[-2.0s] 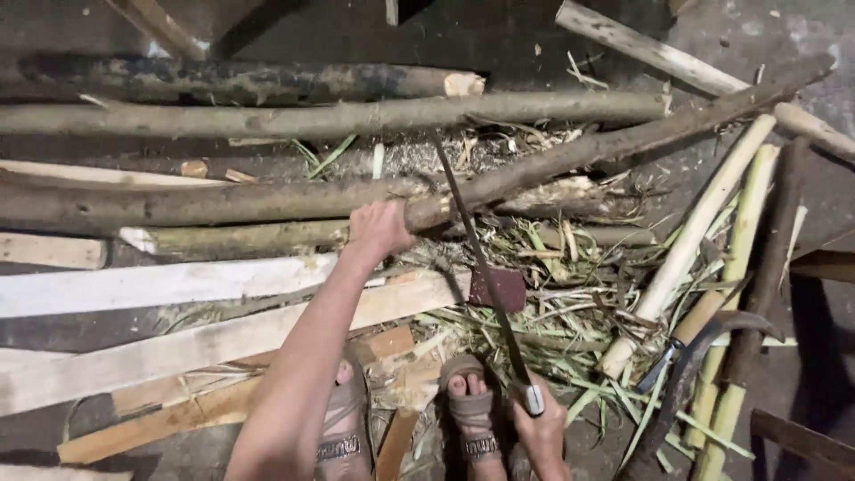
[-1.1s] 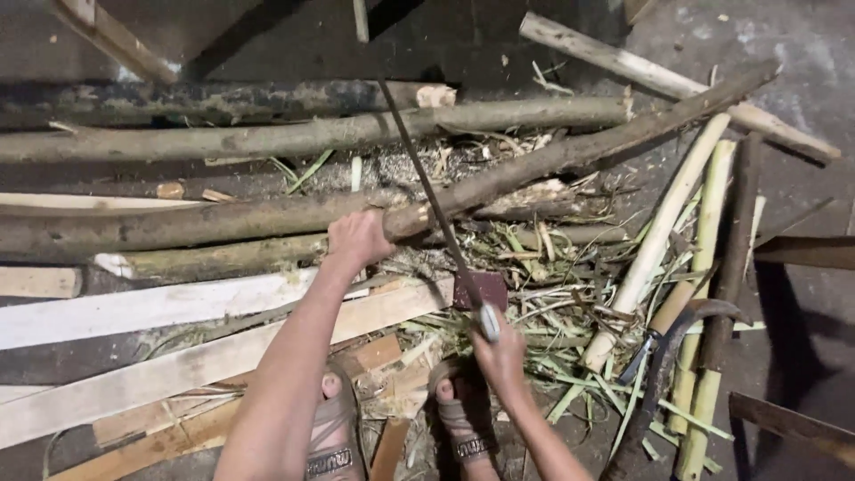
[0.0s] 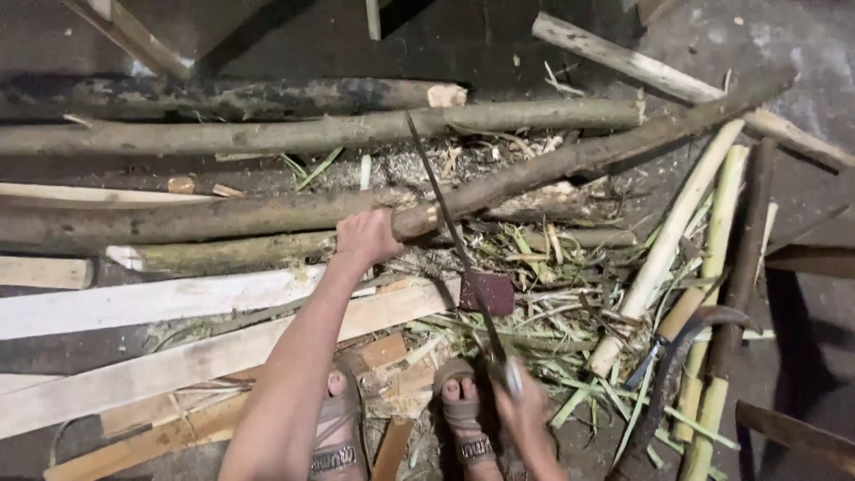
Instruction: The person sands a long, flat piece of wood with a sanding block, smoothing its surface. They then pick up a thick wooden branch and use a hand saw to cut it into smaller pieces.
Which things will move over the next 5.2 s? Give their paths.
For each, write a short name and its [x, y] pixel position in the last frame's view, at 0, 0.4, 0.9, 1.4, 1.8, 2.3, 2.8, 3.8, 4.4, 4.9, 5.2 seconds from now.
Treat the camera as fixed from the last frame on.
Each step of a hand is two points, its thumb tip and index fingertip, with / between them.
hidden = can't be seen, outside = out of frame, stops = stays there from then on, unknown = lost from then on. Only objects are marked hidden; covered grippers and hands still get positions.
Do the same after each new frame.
hand saw: [462, 254] [447, 213] [453, 220] [449, 209] [482, 285] [494, 308] [476, 285] [435, 233] [449, 232] [447, 211] [465, 249]
thick curved brown branch: [568, 162] [569, 157] [571, 153] [573, 154] [570, 153] [580, 157] [569, 159] [538, 136] [565, 146] stops
left hand: [404, 239]/[380, 236] [395, 239]/[384, 234] [397, 242]/[384, 233] [410, 235]/[387, 230] [411, 237]/[393, 226] [409, 245]/[396, 225] [382, 266]/[369, 255] [405, 235]/[358, 229] [373, 237]/[372, 228] [385, 225]/[384, 203] [382, 225]/[380, 196]
right hand: [494, 375]/[496, 353] [480, 336]/[482, 322] [486, 341]/[486, 331] [480, 334]/[482, 321] [515, 416]/[527, 387] [525, 439]/[537, 407] unknown

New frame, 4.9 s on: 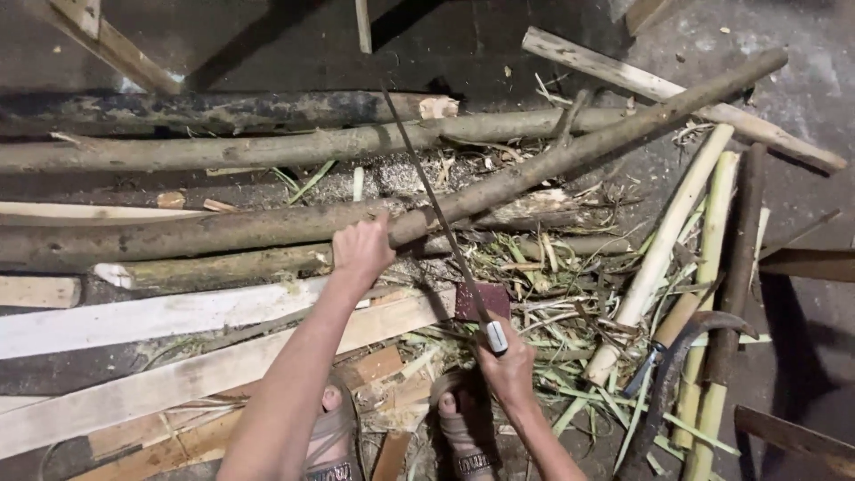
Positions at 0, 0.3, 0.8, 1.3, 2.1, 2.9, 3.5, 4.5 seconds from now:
hand saw: [441, 220] [460, 258] [452, 241] [439, 215] [442, 222] [437, 231] [443, 234] [471, 238]
thick curved brown branch: [561, 159] [560, 158] [582, 194] [554, 140] [558, 154] [556, 159] [559, 173] [563, 146]
left hand: [379, 236]/[378, 214] [376, 236]/[374, 207] [369, 248]/[382, 222] [396, 243]/[367, 213] [395, 238]/[374, 220] [391, 243]/[371, 218] [365, 243]/[367, 242] [381, 224]/[376, 194]
right hand: [479, 338]/[484, 313] [492, 387]/[497, 365] [481, 369]/[491, 334] [472, 331]/[477, 302] [469, 346]/[472, 336] [479, 354]/[484, 322] [479, 356]/[487, 329] [499, 384]/[511, 349]

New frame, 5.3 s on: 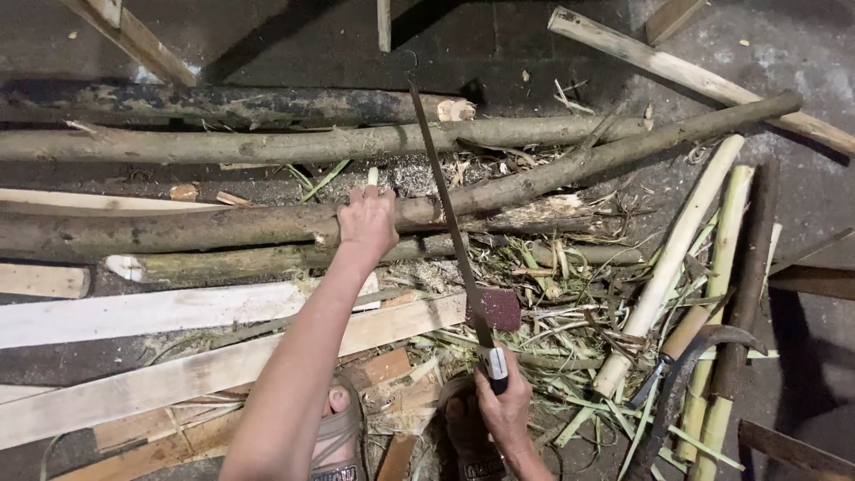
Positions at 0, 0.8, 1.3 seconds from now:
hand saw: [457, 238] [467, 280] [478, 305]
right hand: [475, 366]/[488, 342] [496, 410]/[506, 380] [505, 442]/[515, 410]

